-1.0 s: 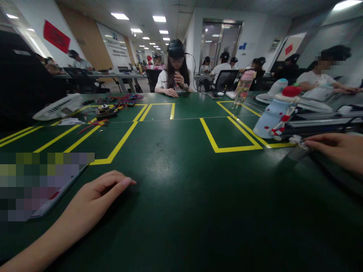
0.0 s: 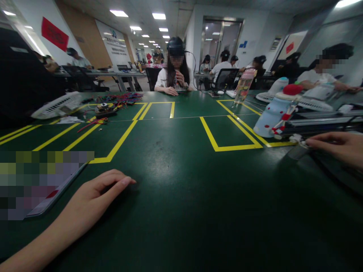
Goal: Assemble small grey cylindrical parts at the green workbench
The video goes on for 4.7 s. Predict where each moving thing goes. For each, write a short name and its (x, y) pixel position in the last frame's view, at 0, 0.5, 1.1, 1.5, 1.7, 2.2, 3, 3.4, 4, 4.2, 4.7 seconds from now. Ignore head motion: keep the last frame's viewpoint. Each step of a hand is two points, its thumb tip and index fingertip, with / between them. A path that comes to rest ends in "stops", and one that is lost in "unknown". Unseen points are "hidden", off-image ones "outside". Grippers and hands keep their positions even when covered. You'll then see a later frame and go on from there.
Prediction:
grey cylindrical motor: (299, 150) (299, 150) (228, 161) (195, 188) (196, 186) (203, 185) (303, 151) stops
small dark metal gear: hidden hidden hidden (196, 182) (196, 182) (196, 186) (194, 193) stops
left hand: (130, 180)/(133, 185) (131, 181)/(134, 185) (133, 181)/(135, 185) (140, 181)/(143, 182) (176, 183)/(179, 175) (188, 183)/(191, 185) (129, 178)/(133, 173) (134, 179)/(137, 177) (136, 181)/(138, 182) stops
right hand: (308, 142)/(311, 143) (309, 145)/(309, 144) (236, 173)/(232, 153) (201, 206)/(193, 174) (198, 204)/(197, 165) (203, 198)/(197, 179) (293, 152)/(306, 143) (200, 197)/(195, 183) (308, 143)/(311, 144) (306, 143)/(310, 144) (308, 143)/(315, 144)

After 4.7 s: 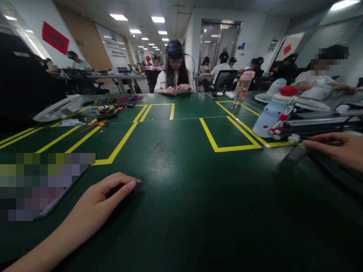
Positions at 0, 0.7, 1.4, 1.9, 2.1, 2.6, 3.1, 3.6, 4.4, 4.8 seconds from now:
grey cylindrical motor: (298, 152) (300, 151) (198, 183) (198, 185) (198, 186) (206, 181) (295, 152) stops
left hand: (137, 183)/(139, 185) (138, 184)/(141, 186) (138, 186)/(141, 186) (197, 181)/(201, 176) (196, 180)/(200, 182) (194, 196)/(197, 195) (136, 181)/(139, 178) (140, 183)/(142, 182) (143, 184)/(145, 186) (143, 184)/(145, 187)
right hand: (305, 143)/(312, 144) (293, 155)/(306, 147) (201, 196)/(198, 180) (197, 203)/(198, 172) (196, 206)/(197, 173) (206, 195)/(201, 174) (283, 152)/(294, 145) (195, 205)/(192, 194) (298, 140)/(306, 143) (299, 142)/(306, 144)

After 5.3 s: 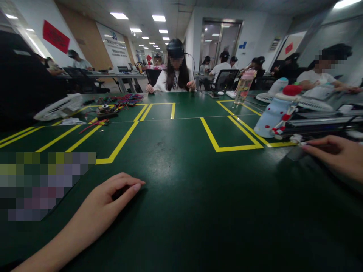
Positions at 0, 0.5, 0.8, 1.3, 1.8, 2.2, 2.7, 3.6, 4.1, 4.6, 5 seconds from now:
grey cylindrical motor: (297, 152) (284, 148) (199, 185) (201, 185) (200, 186) (210, 179) (299, 148) stops
left hand: (142, 186)/(144, 186) (143, 187)/(145, 186) (142, 186)/(144, 185) (195, 181)/(201, 181) (196, 175)/(198, 177) (197, 198)/(198, 192) (133, 179)/(136, 175) (141, 181)/(142, 182) (141, 184)/(142, 184) stops
right hand: (301, 151)/(309, 147) (267, 159)/(278, 143) (207, 198)/(204, 179) (201, 201)/(203, 168) (203, 200)/(200, 171) (210, 187)/(208, 167) (289, 146)/(301, 139) (299, 138)/(300, 138) (305, 140)/(308, 139) (305, 140)/(311, 142) (301, 142)/(305, 141)

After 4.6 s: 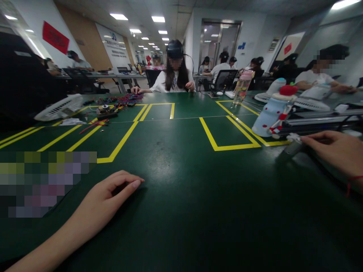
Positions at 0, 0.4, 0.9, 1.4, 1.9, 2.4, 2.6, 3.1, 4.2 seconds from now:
grey cylindrical motor: (294, 148) (294, 148) (294, 148) (285, 144) (194, 182) (196, 184) (207, 179) (250, 152) (291, 149)
small dark metal gear: hidden hidden hidden hidden hidden (196, 180) (196, 184) (195, 192) hidden
left hand: (142, 183)/(143, 184) (142, 183)/(143, 185) (142, 183)/(143, 185) (143, 183)/(145, 185) (143, 183)/(146, 183) (196, 174)/(197, 176) (191, 181)/(191, 181) (167, 182)/(168, 175) (139, 177)/(140, 176)
right hand: (301, 139)/(307, 141) (298, 141)/(301, 140) (301, 141)/(302, 139) (277, 146)/(288, 137) (199, 198)/(195, 179) (198, 197)/(199, 170) (205, 191)/(201, 172) (246, 155)/(249, 143) (285, 139)/(286, 138)

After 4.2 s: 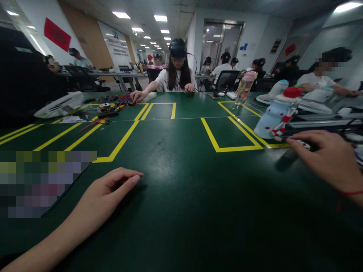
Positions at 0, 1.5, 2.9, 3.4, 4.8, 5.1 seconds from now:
grey cylindrical motor: (294, 152) (294, 152) (198, 188) (205, 185) (296, 154) (296, 154)
left hand: (140, 177)/(141, 177) (141, 181)/(142, 182) (198, 178)/(202, 184) (192, 179)/(194, 180) (145, 181)/(146, 181) (147, 183)/(148, 183)
right hand: (289, 142)/(290, 141) (297, 149)/(306, 147) (197, 205)/(198, 176) (204, 200)/(199, 178) (228, 165)/(224, 164) (298, 142)/(300, 143)

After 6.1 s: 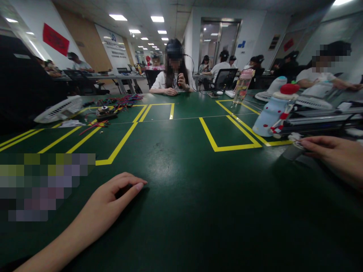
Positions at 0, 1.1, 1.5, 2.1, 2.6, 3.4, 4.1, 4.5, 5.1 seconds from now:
grey cylindrical motor: (294, 151) (196, 187) (196, 186) (204, 184) (265, 152) (290, 149) (290, 149) (290, 149) (292, 147)
small dark metal gear: hidden (197, 182) (196, 185) (195, 191) (194, 195) hidden hidden hidden hidden
left hand: (144, 186)/(147, 185) (155, 184)/(158, 180) (196, 178)/(200, 181) (195, 196)/(195, 194) (146, 177)/(148, 174) (140, 171)/(140, 175) (141, 173)/(141, 173) stops
right hand: (302, 144)/(304, 146) (198, 205)/(195, 173) (196, 203)/(196, 172) (206, 198)/(196, 177) (260, 156)/(262, 146) (230, 164)/(226, 163) (297, 138)/(299, 141) (296, 140)/(300, 141) (286, 150)/(298, 142)

